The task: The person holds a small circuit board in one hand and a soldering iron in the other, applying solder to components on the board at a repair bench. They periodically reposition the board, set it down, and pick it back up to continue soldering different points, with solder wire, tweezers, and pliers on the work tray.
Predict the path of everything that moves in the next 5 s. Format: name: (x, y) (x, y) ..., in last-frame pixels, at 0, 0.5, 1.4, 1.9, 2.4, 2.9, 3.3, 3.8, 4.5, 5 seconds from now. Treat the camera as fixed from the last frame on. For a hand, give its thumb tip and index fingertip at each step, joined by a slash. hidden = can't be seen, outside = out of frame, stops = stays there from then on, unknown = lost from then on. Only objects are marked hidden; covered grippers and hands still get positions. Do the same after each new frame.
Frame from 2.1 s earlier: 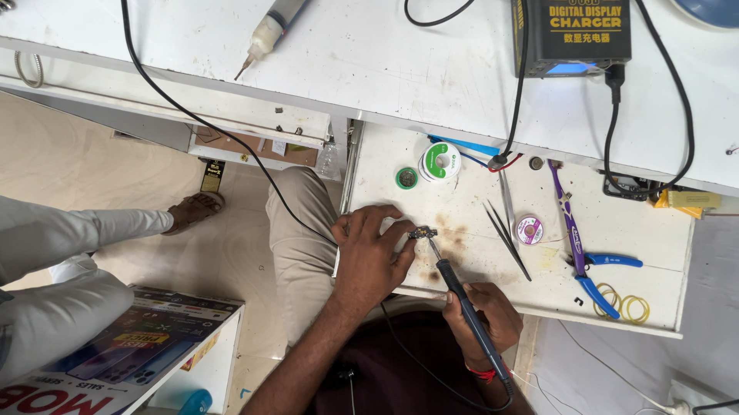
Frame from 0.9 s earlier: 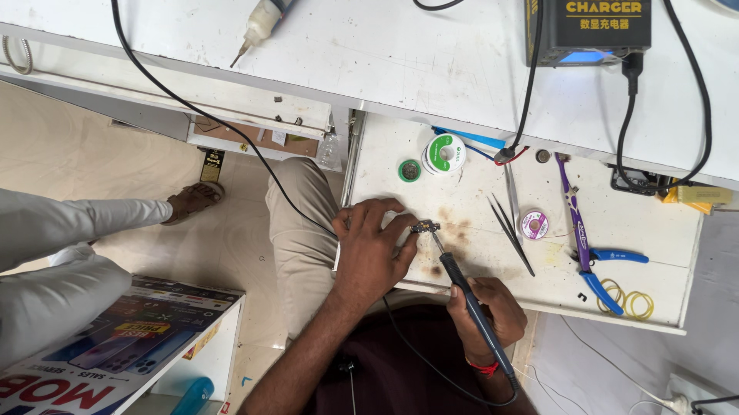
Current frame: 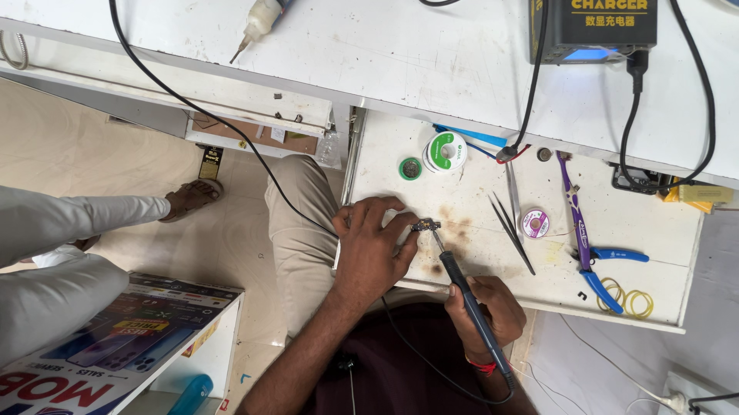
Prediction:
blue-handled soldering iron: (470, 301) (470, 302) (474, 302) (473, 301) (472, 300) (471, 301) (473, 300) (474, 301) (483, 342) (483, 328)
right hand: (452, 281)/(469, 283) (451, 283)/(471, 286) (455, 282)/(474, 286) (455, 282)/(473, 287) (454, 280)/(472, 287) (453, 280)/(470, 284) (454, 280)/(471, 283) (462, 282)/(481, 272) (465, 334)/(494, 330) (471, 320)/(498, 309)

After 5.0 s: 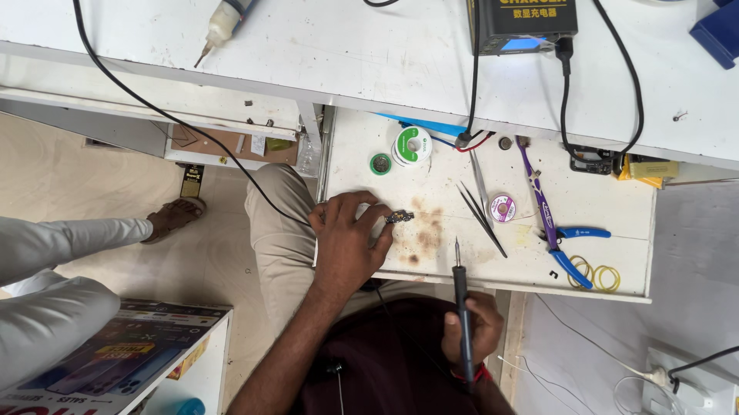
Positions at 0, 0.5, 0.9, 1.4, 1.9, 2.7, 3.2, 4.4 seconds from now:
blue-handled soldering iron: (463, 314) (494, 294) (490, 299) (491, 300) (492, 300) (504, 300) (518, 298) (514, 298)
right hand: (451, 307)/(476, 294) (476, 275)/(497, 271) (469, 276)/(483, 270) (467, 276)/(481, 271) (468, 277)/(481, 272) (481, 278)/(493, 276) (495, 282)/(501, 276) (491, 280)/(499, 277)

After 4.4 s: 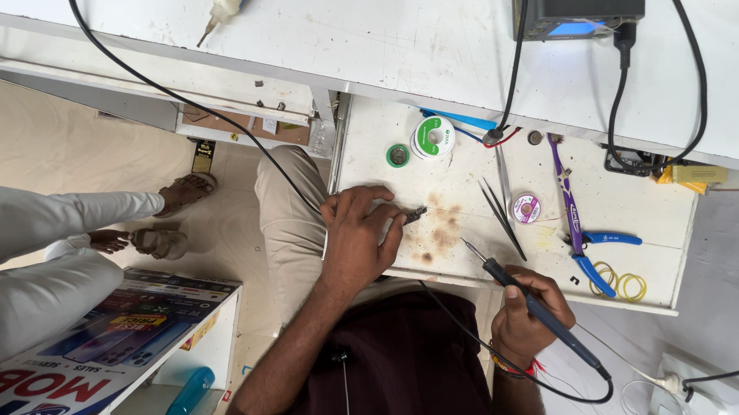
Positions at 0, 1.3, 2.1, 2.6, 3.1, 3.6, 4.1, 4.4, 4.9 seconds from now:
blue-handled soldering iron: (531, 303) (483, 287) (484, 287) (489, 288) stops
right hand: (508, 283)/(516, 279) (458, 262)/(474, 256) (457, 262)/(473, 257) (461, 263)/(476, 258) stops

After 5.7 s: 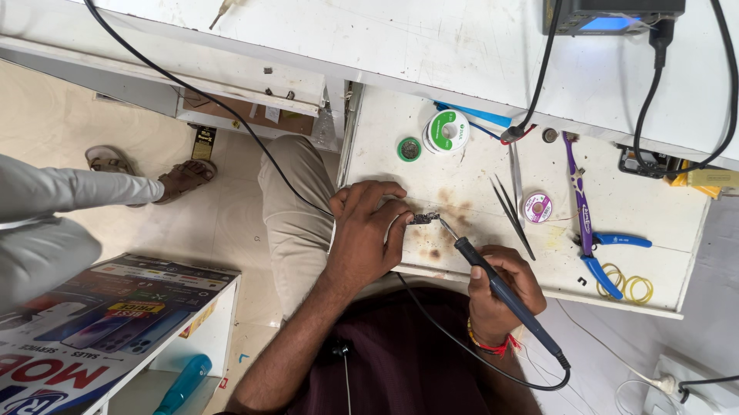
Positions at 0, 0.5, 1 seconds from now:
blue-handled soldering iron: (500, 287) (502, 287) (523, 275)
right hand: (474, 261)/(487, 258) (475, 259)/(488, 257) (500, 259)/(500, 251)

